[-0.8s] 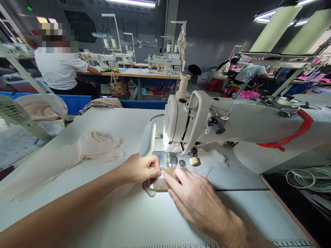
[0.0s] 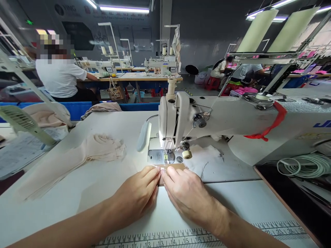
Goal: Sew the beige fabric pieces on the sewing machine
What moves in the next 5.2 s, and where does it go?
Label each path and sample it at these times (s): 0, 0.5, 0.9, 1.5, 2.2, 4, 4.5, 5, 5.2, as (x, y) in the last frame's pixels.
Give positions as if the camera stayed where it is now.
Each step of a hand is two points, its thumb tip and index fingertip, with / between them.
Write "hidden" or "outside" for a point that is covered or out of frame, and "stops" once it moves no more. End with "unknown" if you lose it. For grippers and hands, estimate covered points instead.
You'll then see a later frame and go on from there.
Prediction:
sheer beige fabric piece: (161, 172) (162, 165) (161, 165) (165, 163) (162, 166) (98, 178) stops
left hand: (158, 185)/(163, 180) (162, 172)/(167, 167) (162, 171)/(166, 169) (161, 171)/(166, 165) (158, 162)/(160, 160) (75, 136)/(79, 142) (133, 161)/(130, 169) (161, 167)/(156, 169) (162, 166)/(156, 169)
right hand: (172, 182)/(167, 182) (185, 159)/(183, 164) (185, 160)/(184, 167) (181, 150)/(184, 162) (181, 156)/(185, 168) (177, 180)/(173, 186) (176, 187)/(164, 184) (177, 185)/(169, 185) (182, 177)/(175, 180)

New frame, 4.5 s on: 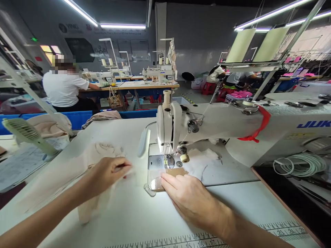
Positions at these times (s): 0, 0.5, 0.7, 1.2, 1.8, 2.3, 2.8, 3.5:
sheer beige fabric piece: (155, 184) (155, 184) (153, 184) (155, 183) (164, 175) (164, 170) stops
left hand: (134, 167)/(131, 174) (162, 171)/(157, 174) (162, 171)/(157, 174) (163, 171)/(158, 174) (161, 185)/(169, 181) (162, 177)/(167, 177) (163, 176)/(167, 177) (162, 173)/(166, 172)
right hand: (177, 191)/(165, 189) (178, 190)/(170, 190) (182, 181)/(176, 185) (182, 182)/(171, 181) (179, 184)/(168, 180) (189, 162)/(187, 168) (184, 162)/(182, 168) (180, 157)/(186, 168)

